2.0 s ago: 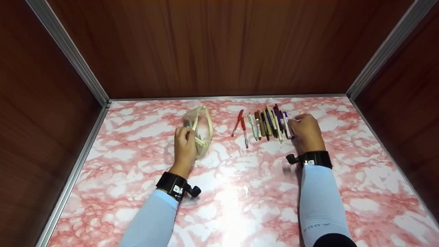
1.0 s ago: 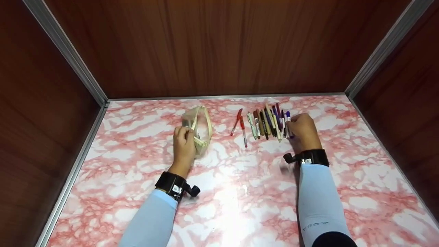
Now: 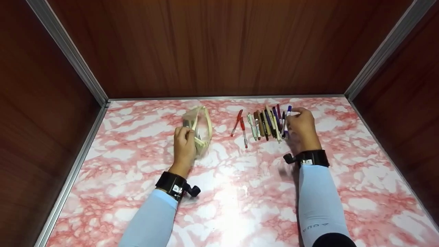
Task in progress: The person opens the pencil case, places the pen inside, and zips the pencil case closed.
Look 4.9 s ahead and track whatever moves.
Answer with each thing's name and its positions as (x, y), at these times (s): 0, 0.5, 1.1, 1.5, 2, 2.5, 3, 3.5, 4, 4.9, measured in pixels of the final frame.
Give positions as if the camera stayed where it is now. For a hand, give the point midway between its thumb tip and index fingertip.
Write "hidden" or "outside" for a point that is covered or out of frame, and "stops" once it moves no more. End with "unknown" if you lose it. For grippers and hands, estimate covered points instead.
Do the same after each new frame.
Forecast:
white marker with purple cap: (287, 120) (264, 114) (224, 120) (208, 128) (200, 129) stops
right hand: (292, 112) (267, 105) (228, 114) (211, 122) (205, 124) (223, 120) (263, 110) (290, 113) (289, 120) (289, 126)

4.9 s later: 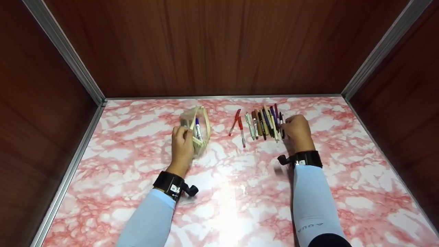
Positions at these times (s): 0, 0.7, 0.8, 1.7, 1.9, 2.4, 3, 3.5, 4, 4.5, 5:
slim white pen with clear cap: (283, 125) (284, 124) (284, 123) (265, 114) (261, 113) (239, 116) (203, 127) (199, 131) hidden hidden hidden
right hand: (287, 125) (288, 120) (288, 117) (271, 105) (266, 106) (244, 107) (209, 117) (207, 120) (238, 114) (272, 109) (287, 115)

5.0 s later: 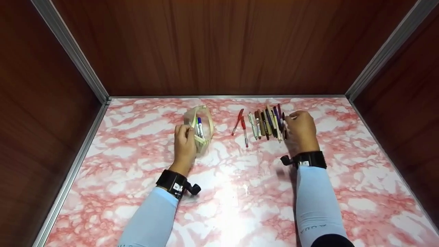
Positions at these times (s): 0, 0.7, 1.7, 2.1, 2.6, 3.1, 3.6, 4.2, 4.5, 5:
white pen with black cap: (285, 126) (286, 124) (289, 124) (288, 120) (280, 114) (261, 111) (226, 115) (202, 122) (198, 129) (198, 129)
right hand: (291, 115) (287, 123) (293, 126) (291, 117) (284, 111) (264, 108) (229, 111) (205, 122) (211, 120) (254, 110)

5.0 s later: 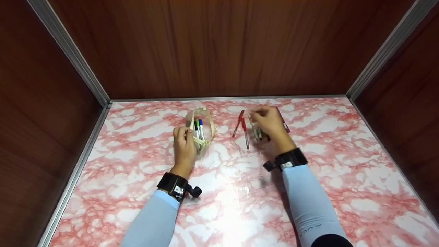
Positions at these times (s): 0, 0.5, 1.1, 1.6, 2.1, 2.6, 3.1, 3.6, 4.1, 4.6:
slim magenta pen: (283, 120) (283, 120) (283, 120) (282, 120) (284, 122) (286, 123) (290, 123) (287, 116) (271, 111) (230, 119)
right hand: (255, 111) (283, 111) (289, 117) (286, 122) (288, 125) (291, 125) (291, 123) (288, 116) (272, 110) (232, 119)

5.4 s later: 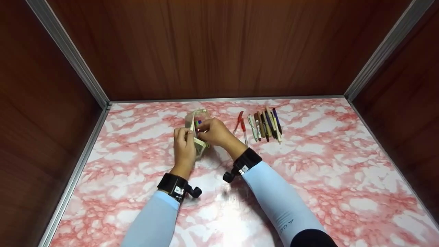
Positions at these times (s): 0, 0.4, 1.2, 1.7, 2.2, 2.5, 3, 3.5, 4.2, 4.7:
black pen with purple cap: (278, 121) (278, 121) (278, 121) (278, 121) (278, 121) (278, 122) (284, 126) (288, 128) stops
right hand: (202, 130) (201, 132) (265, 112) (281, 115) (282, 122) (283, 123) (285, 129) (288, 127) (291, 126) (291, 122)

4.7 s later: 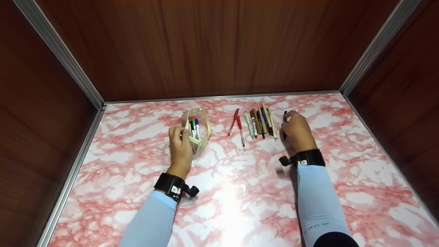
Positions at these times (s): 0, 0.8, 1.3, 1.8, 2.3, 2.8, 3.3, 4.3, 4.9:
black pen with purple cap: (285, 125) (273, 111) (242, 115) (210, 119) (194, 133) stops
right hand: (287, 119) (277, 107) unknown

